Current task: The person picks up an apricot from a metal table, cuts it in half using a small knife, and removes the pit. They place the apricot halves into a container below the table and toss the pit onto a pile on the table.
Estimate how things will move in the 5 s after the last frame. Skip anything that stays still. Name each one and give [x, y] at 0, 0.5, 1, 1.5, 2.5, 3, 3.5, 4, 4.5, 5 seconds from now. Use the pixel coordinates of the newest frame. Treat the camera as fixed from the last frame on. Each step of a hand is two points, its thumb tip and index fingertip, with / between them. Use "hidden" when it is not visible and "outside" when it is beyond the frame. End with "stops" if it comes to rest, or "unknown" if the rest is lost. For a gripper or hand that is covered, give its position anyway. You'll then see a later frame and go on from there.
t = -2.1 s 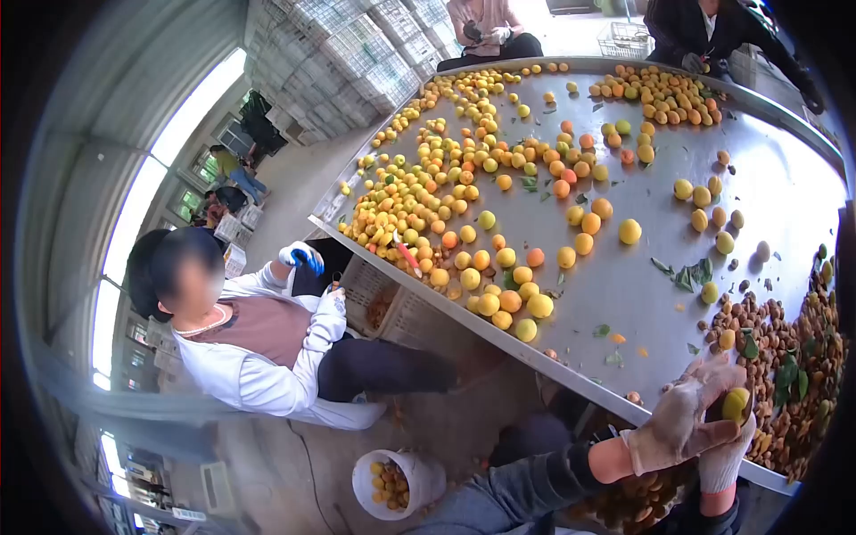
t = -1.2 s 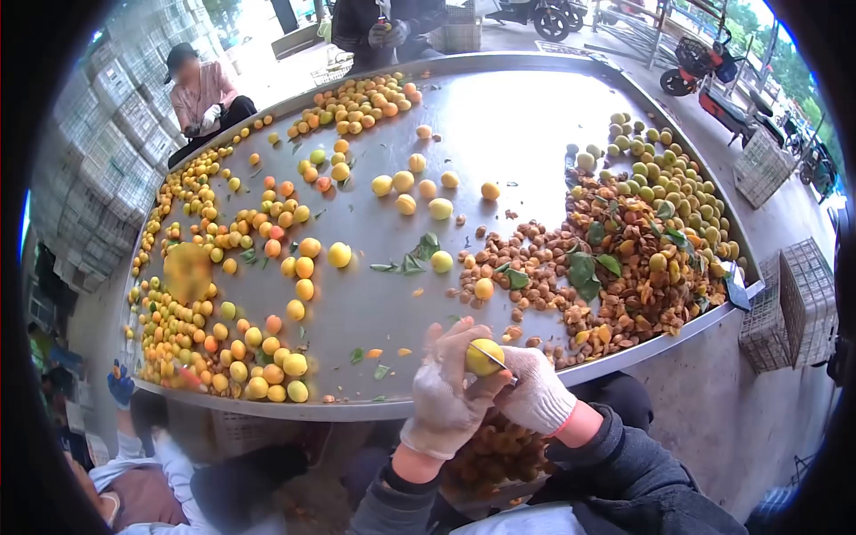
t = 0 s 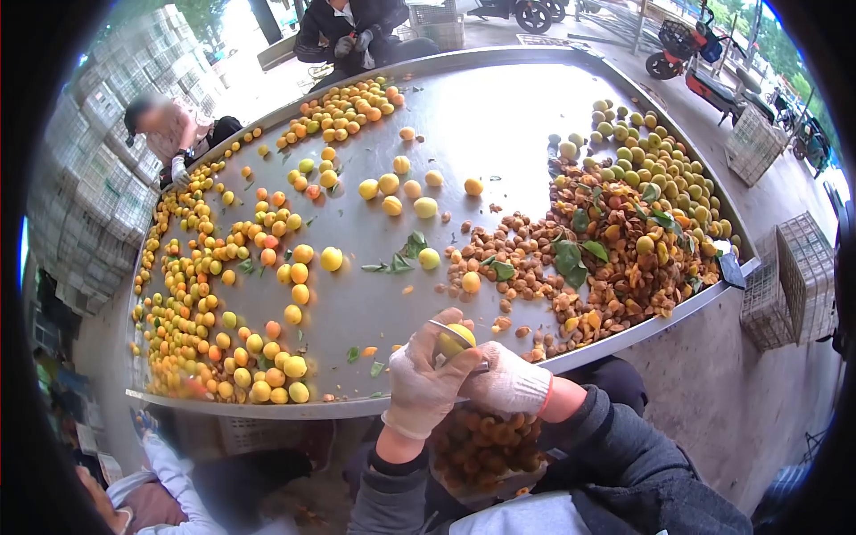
curved knife with red handle: [468, 349] [490, 342] [494, 320] [551, 286] [559, 291] [550, 274] [553, 275] [555, 276] [559, 264] [429, 373]
yellow-green apricot: [456, 341] [458, 336] [470, 338] [447, 340] [467, 360] [465, 363] [469, 366] [483, 362] [436, 344] [427, 335]
left hand: [481, 351]/[455, 316] [481, 344]/[458, 305] [480, 354]/[474, 318] [423, 328]/[438, 303] [451, 327]/[455, 308] [446, 326]/[453, 306] [485, 342]/[481, 312] [479, 329]/[482, 313] [400, 314]/[437, 303] [411, 316]/[428, 303]
right hand: [452, 384]/[439, 378] [470, 349]/[461, 339] [469, 343]/[469, 316] [513, 290]/[507, 279] [510, 283]/[509, 259] [518, 260]/[517, 244] [519, 263]/[519, 247] [521, 269]/[521, 252] [521, 261]/[515, 244] [444, 369]/[431, 352]

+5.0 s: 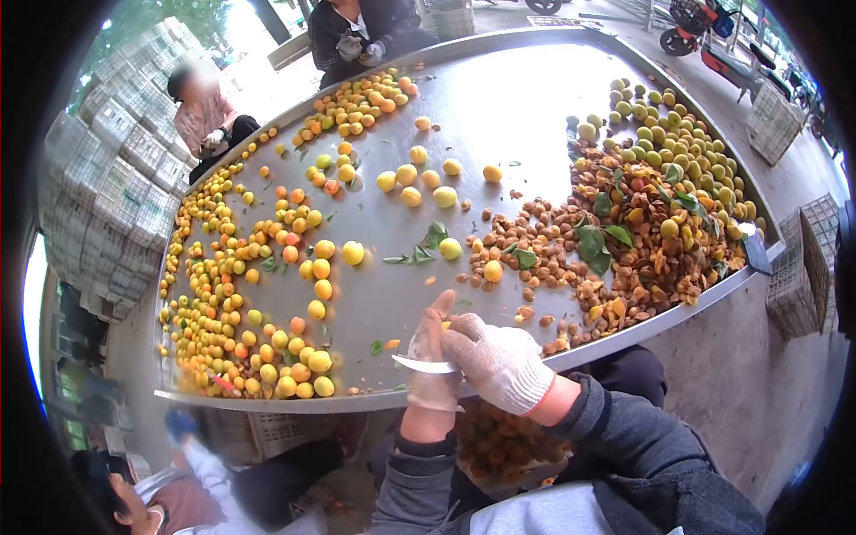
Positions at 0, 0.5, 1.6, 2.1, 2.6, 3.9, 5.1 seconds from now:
curved knife with red handle: [448, 366] [458, 352] [589, 269] [573, 265] [512, 316] [491, 331] [506, 323]
yellow-green apricot: [447, 328] [449, 329] [544, 418] hidden hidden hidden hidden
large yellow apricot: [353, 251] [353, 251] [353, 251] [353, 252] [418, 291] [465, 318] [470, 317]
left hand: [429, 310]/[448, 295] [432, 313]/[455, 298] [508, 388]/[496, 350] [360, 256]/[343, 238] [387, 289]/[423, 271] [480, 328]/[462, 301] [490, 332]/[458, 292]
right hand: [463, 362]/[450, 346] [468, 350]/[456, 335] [547, 274]/[542, 264] [536, 280]/[531, 268] [493, 330]/[483, 318] [485, 338]/[474, 330] [485, 330]/[470, 321]

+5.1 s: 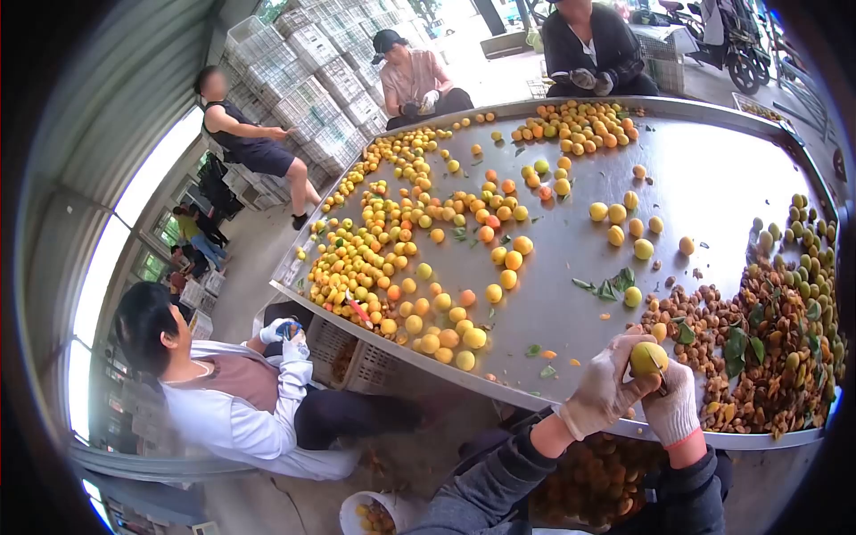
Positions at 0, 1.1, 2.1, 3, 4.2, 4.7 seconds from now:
curved knife with red handle: [662, 379] [647, 385] [639, 388] [706, 360] [722, 359] [724, 340]
large yellow apricot: [649, 360] [674, 355] [682, 360] [656, 347] [693, 387] [682, 390]
left hand: [658, 378]/[648, 335] [655, 392]/[643, 343] [651, 393]/[655, 337] [618, 340]/[629, 316] [649, 373]/[647, 386] [649, 369]/[654, 358]
right hand: [643, 377]/[639, 364] [629, 390]/[629, 374] [623, 399]/[620, 392] [680, 363]/[673, 355] [692, 348]/[694, 330] [710, 325]/[708, 309]

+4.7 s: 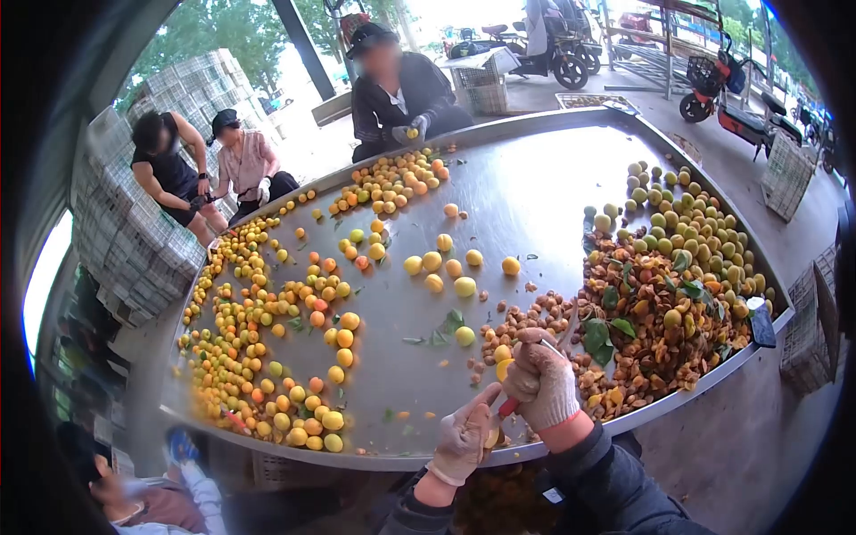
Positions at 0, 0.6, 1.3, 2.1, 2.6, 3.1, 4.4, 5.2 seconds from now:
curved knife with red handle: [555, 353] [558, 353] [572, 359] [568, 358] [555, 353] [564, 355] [506, 384] [489, 398]
large yellow apricot: [491, 433] [484, 430] [484, 419] [487, 418] [478, 419] [484, 414] [443, 391] [478, 390]
left hand: [483, 406]/[492, 391] [473, 401]/[494, 390] [472, 397]/[483, 381] [501, 397]/[492, 376] [455, 388]/[480, 381] [461, 380]/[492, 380] [423, 383]/[434, 371] [470, 393]/[468, 376]
right hand: [531, 346]/[524, 332] [530, 353]/[528, 336] [539, 352]/[541, 338] [534, 352]/[531, 339] [527, 351]/[525, 336] [539, 340]/[532, 325] [482, 385]/[489, 373] [489, 398]/[496, 394]

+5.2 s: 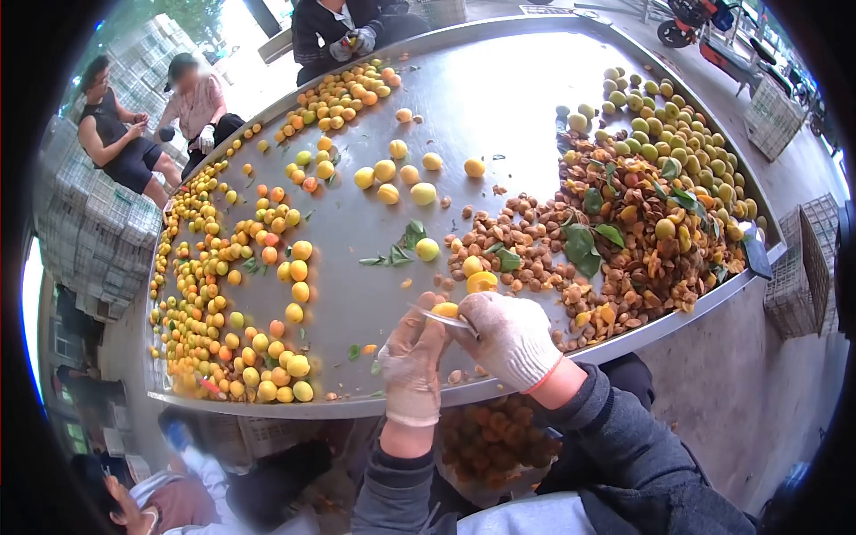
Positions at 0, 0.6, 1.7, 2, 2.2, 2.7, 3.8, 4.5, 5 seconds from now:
curved knife with red handle: [460, 324] [567, 266] [550, 278] [594, 240] [583, 244] [529, 281] [469, 316] [437, 344] [458, 349]
large yellow apricot: [445, 314] [491, 277] [511, 424] hidden hidden hidden hidden hidden hidden
yellow apricot: [298, 365] [298, 365] [298, 365] [298, 365] [298, 365] [318, 339] [409, 324] [392, 324] [422, 350]
left hand: [437, 319]/[432, 297] [499, 297]/[493, 275] [493, 410]/[500, 387] [306, 390]/[296, 378] [261, 387]/[250, 379] [327, 348]/[319, 323] [411, 325]/[412, 297] [366, 326]/[389, 294] [404, 357]/[416, 313]
right hand: [461, 323]/[469, 318] [544, 262]/[547, 252] [519, 294]/[517, 281] [553, 238]/[544, 231] [547, 246]/[540, 236] [491, 297]/[486, 293] [438, 338]/[433, 328] [428, 355]/[419, 333] [445, 368]/[432, 357]

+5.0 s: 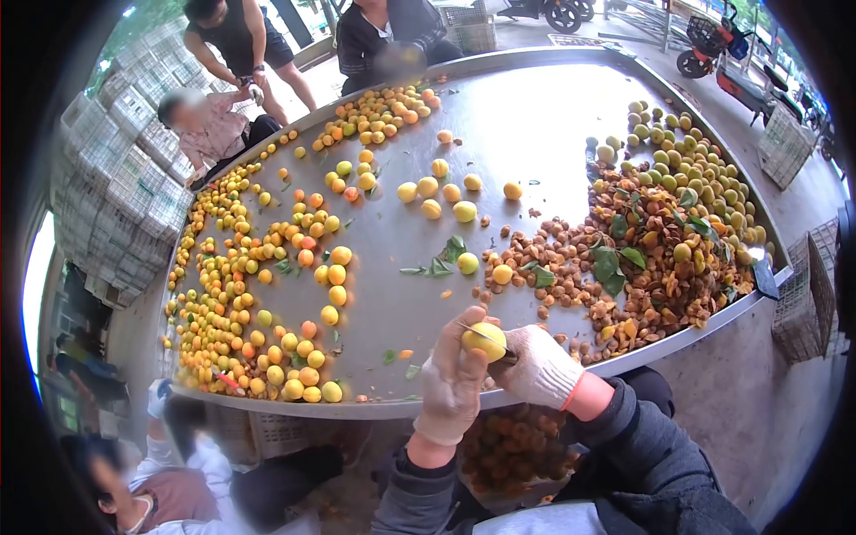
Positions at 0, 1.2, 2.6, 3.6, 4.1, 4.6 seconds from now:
left hand: [468, 347]/[475, 311] [519, 351]/[482, 309] [492, 333]/[472, 301] [511, 358]/[475, 319] [508, 343]/[469, 308] [507, 351]/[468, 312]
right hand: [492, 366]/[480, 357] [489, 365]/[484, 349] [490, 355]/[488, 336] [490, 384]/[493, 386] [494, 354]/[486, 346] [485, 394]/[480, 396]

